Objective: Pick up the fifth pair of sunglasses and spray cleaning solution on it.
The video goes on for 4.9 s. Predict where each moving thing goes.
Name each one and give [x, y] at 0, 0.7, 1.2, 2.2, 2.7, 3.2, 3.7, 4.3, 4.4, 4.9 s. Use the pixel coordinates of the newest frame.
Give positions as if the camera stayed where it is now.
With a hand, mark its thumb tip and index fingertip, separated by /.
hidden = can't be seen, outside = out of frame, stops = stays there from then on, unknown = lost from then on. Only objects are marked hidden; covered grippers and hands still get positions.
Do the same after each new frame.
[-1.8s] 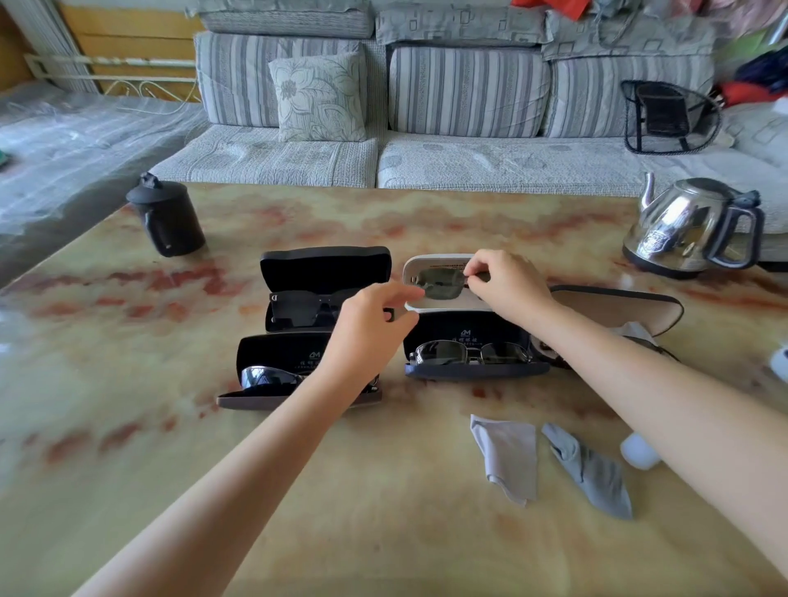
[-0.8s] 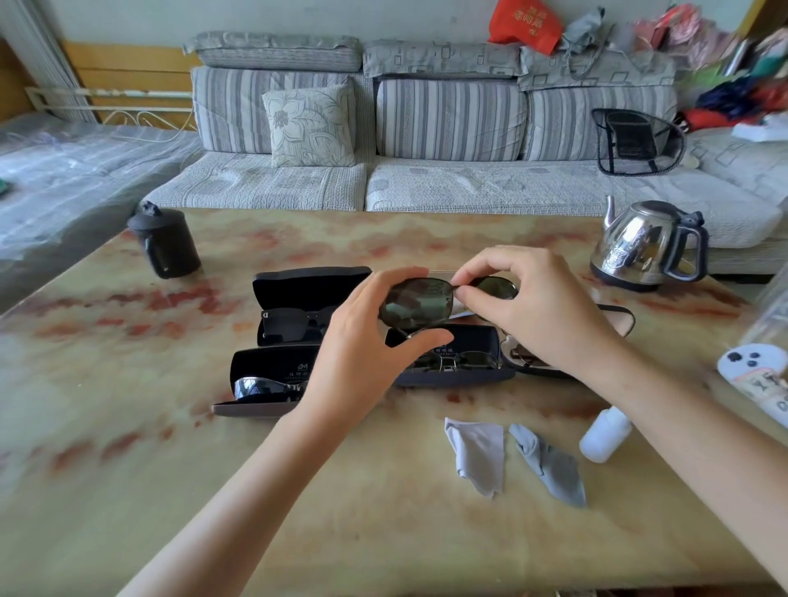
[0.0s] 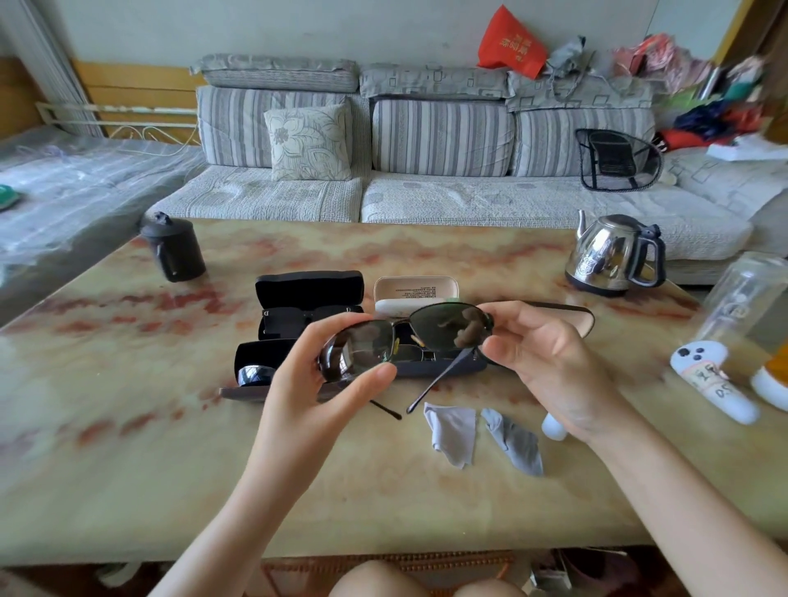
green-lens metal-frame sunglasses: [404, 335] [410, 382] [418, 383] [432, 389] [448, 391] [462, 394] [463, 392] [462, 381] [460, 379] [448, 359]
small white spray bottle: [554, 426] [554, 426] [554, 426] [556, 418] [534, 365] [534, 364] [547, 384] [537, 448] [540, 453] [577, 411]
left hand: [394, 375]/[376, 321] [401, 372]/[417, 392] [409, 375]/[424, 386] [422, 377]/[439, 391] [437, 378]/[455, 393] [455, 382]/[468, 399] [455, 380]/[470, 397] [451, 365]/[471, 376] [449, 362]/[471, 373] [437, 346]/[456, 358]
right hand: [484, 344]/[465, 314] [472, 350]/[447, 322] [573, 396]/[601, 357] [541, 382]/[503, 335] [503, 369]/[485, 321] [507, 370]/[490, 320] [512, 386]/[496, 339] [497, 449]/[475, 391] [500, 452]/[478, 393] [562, 391]/[570, 347]

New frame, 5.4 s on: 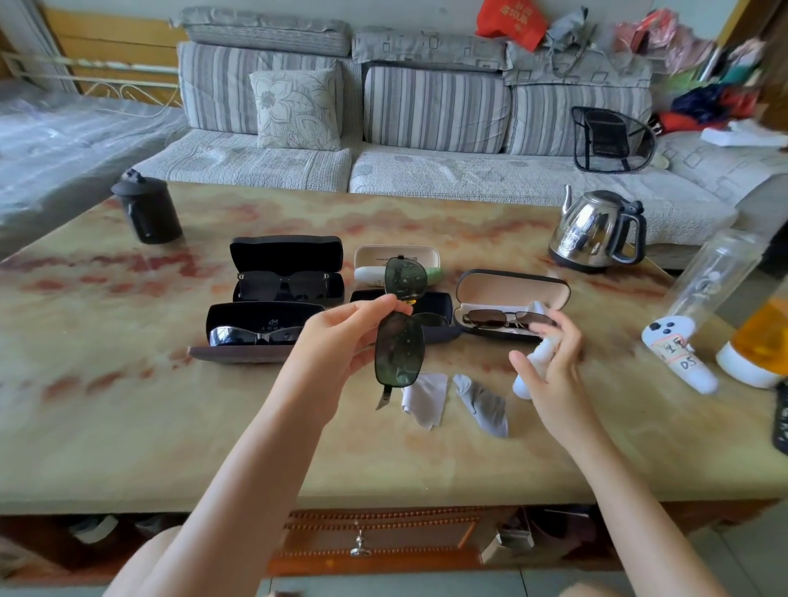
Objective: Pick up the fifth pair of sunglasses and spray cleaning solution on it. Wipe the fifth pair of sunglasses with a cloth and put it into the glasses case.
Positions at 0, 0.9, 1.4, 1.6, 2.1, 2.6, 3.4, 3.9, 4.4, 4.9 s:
green-lens metal-frame sunglasses: [403, 313] [393, 328] [407, 333] [410, 337] [395, 334] [395, 338] [403, 338] [402, 327] [412, 333] [423, 329]
darker gray cleaning cloth: [481, 405] [434, 342] [389, 344] [395, 340] [415, 359] [436, 374] [390, 368] [393, 362] [385, 369] [392, 355]
left hand: [394, 300]/[412, 311] [384, 315]/[403, 327] [400, 326]/[417, 333] [404, 333]/[420, 338] [386, 330]/[408, 337] [384, 333]/[402, 342] [398, 342]/[411, 347] [385, 352]/[416, 342] [401, 340]/[414, 347] [435, 349]/[440, 354]
right hand: [515, 351]/[543, 311] [486, 341]/[480, 332] [465, 359]/[446, 346] [473, 362]/[446, 348] [452, 356]/[444, 356] [484, 360]/[472, 363] [417, 358]/[393, 362] [391, 370]/[415, 349] [399, 379]/[387, 379] [426, 343]/[407, 379]

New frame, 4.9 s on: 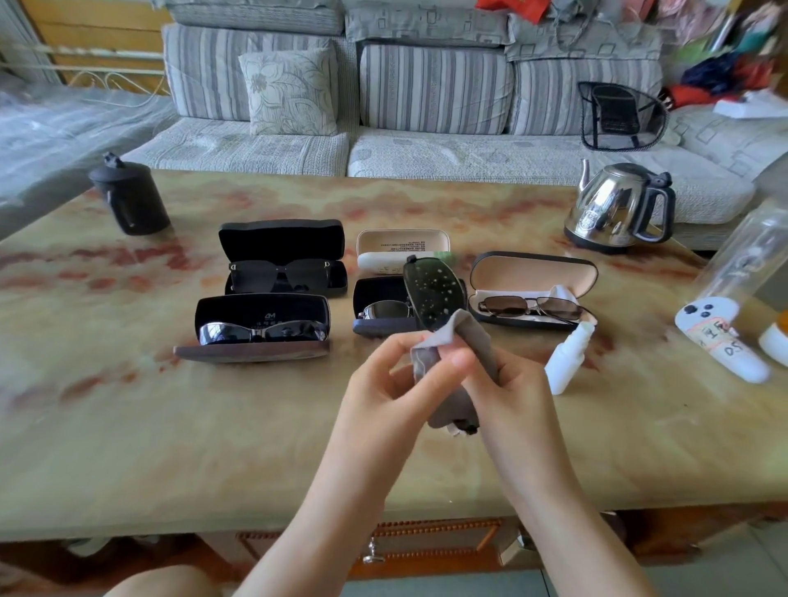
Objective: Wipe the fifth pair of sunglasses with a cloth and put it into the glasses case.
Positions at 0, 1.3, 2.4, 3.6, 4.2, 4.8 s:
darker gray cleaning cloth: [454, 369] [449, 371] [460, 378] [450, 389] [449, 391] [443, 395]
left hand: [464, 343]/[467, 349] [432, 330]/[457, 357] [434, 337]/[466, 359] [433, 333]/[467, 342] [427, 338]/[455, 344] [420, 330]/[447, 339]
right hand: [452, 336]/[427, 379] [435, 362]/[421, 370] [450, 367]/[427, 368] [435, 385]/[421, 382] [419, 386]/[413, 380] [426, 395]/[410, 386]

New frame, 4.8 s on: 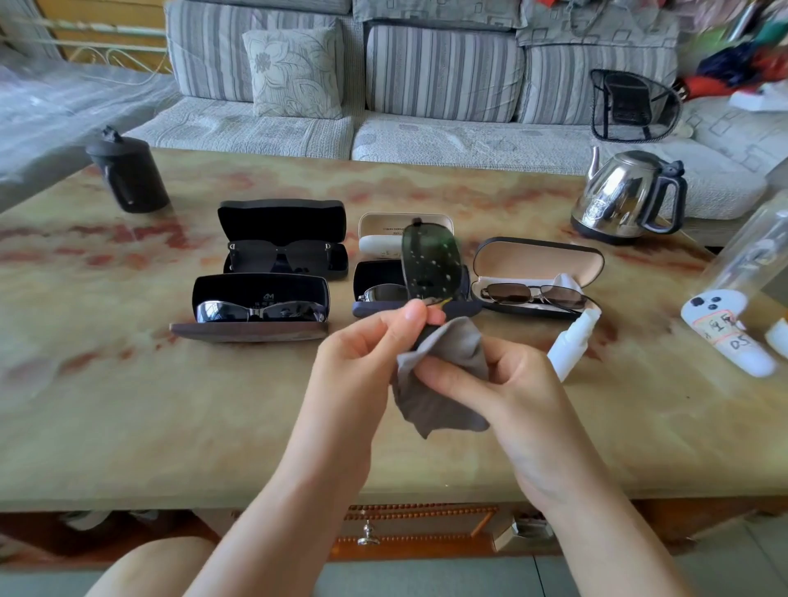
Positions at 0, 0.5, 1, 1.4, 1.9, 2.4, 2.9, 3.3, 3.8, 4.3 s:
green-lens metal-frame sunglasses: [438, 308] [459, 309] [450, 300] [446, 303] [453, 301] [471, 302] [461, 304] [458, 303] [431, 301] [419, 309]
darker gray cleaning cloth: [442, 375] [453, 365] [453, 358] [448, 357] [448, 357] [461, 362] [469, 346] [462, 352] [446, 367] [452, 402]
left hand: [420, 308]/[448, 320] [435, 310]/[471, 320] [436, 326]/[454, 317] [438, 327]/[433, 305] [431, 312]/[445, 324] [413, 315]/[451, 313] [446, 344]/[470, 348] [435, 336]/[467, 339] [423, 316]/[460, 321] [409, 307]/[441, 317]
right hand: [425, 375]/[408, 366] [446, 341]/[420, 344] [434, 332]/[420, 343] [440, 356]/[425, 348] [451, 344]/[425, 357] [440, 365]/[433, 351] [469, 323]/[454, 367] [457, 334]/[444, 352] [451, 354]/[423, 370] [428, 404]/[427, 402]

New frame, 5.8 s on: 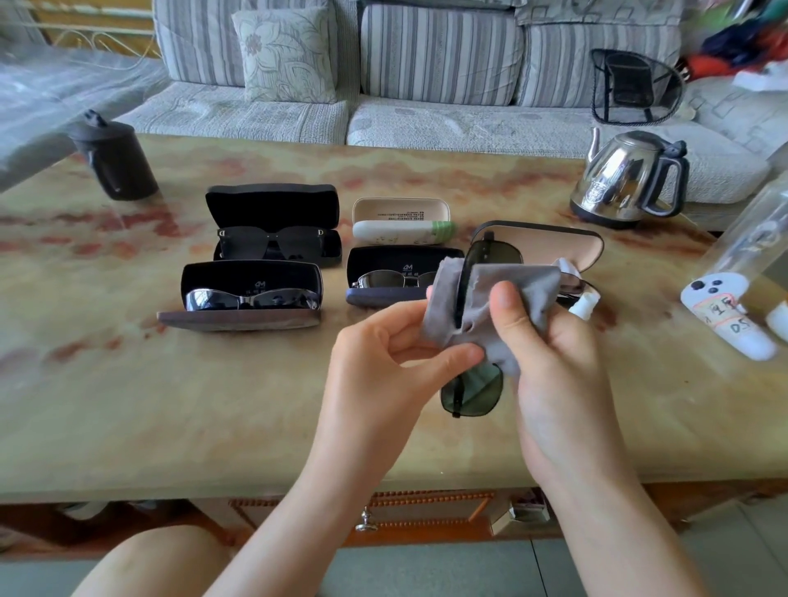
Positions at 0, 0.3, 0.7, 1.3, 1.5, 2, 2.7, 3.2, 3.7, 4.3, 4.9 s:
green-lens metal-frame sunglasses: [481, 326] [479, 326] [477, 322] [467, 316] [471, 310] [475, 319] [479, 330] [472, 343] [471, 322] [474, 341] [443, 307]
darker gray cleaning cloth: [490, 308] [483, 310] [487, 308] [496, 308] [502, 302] [489, 307] [477, 314] [483, 274] [464, 304] [484, 274] [488, 324]
left hand: [485, 357]/[478, 315] [480, 342]/[459, 338] [464, 332]/[468, 331] [450, 298]/[435, 280] [433, 302]/[439, 293] [460, 328]/[466, 330] [457, 345]/[465, 341] [479, 340]/[482, 340] [461, 335]/[463, 341] [483, 341]/[481, 336] [429, 308]/[443, 315]
right hand: [494, 289]/[461, 309] [473, 315]/[470, 312] [483, 312]/[462, 306] [507, 290]/[482, 279] [516, 301]/[491, 285] [496, 311]/[473, 301] [492, 309]/[470, 296] [498, 233]/[473, 235] [470, 304]/[452, 290] [511, 234]/[485, 245] [481, 315]/[468, 294]

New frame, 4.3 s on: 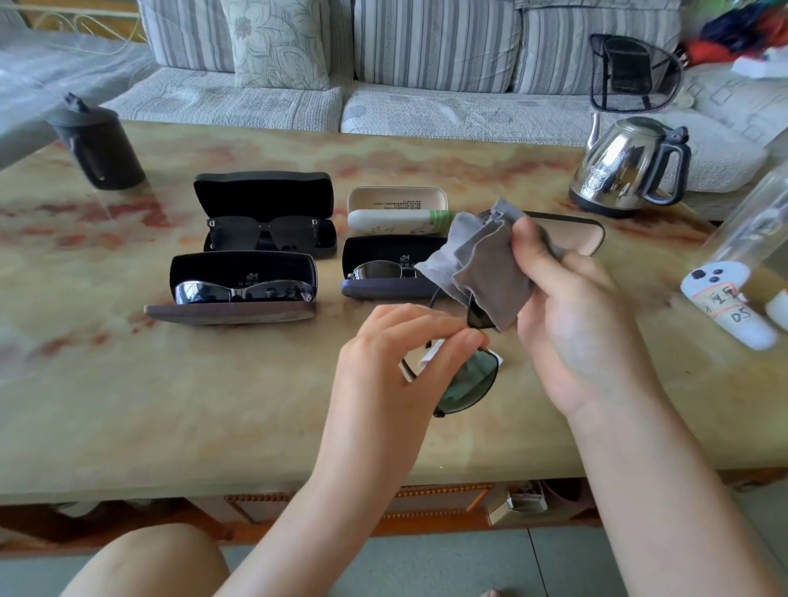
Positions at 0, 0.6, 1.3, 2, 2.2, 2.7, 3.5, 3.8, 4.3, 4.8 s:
green-lens metal-frame sunglasses: [477, 334] [444, 298] [443, 305] [443, 292] [440, 290] [424, 288] [444, 335] [443, 342] [452, 341] [438, 317]
darker gray cleaning cloth: [486, 263] [491, 316] [500, 307] [516, 282] [517, 282] [564, 293] [476, 319] [470, 349] [486, 350] [524, 325]
left hand: [486, 333]/[483, 328] [429, 300]/[444, 306] [427, 298]/[433, 319] [466, 345]/[441, 287] [449, 338]/[429, 268] [408, 321]/[412, 261] [420, 357]/[427, 297] [423, 361]/[434, 308] [428, 360]/[439, 301] [413, 343]/[419, 282]
right hand: [514, 221]/[487, 233] [484, 306]/[469, 284] [507, 288]/[486, 275] [519, 254]/[506, 246] [525, 257]/[511, 243] [558, 268]/[543, 256] [482, 297]/[441, 306] [438, 348]/[439, 337] [458, 321]/[458, 349] [520, 295]/[493, 315]

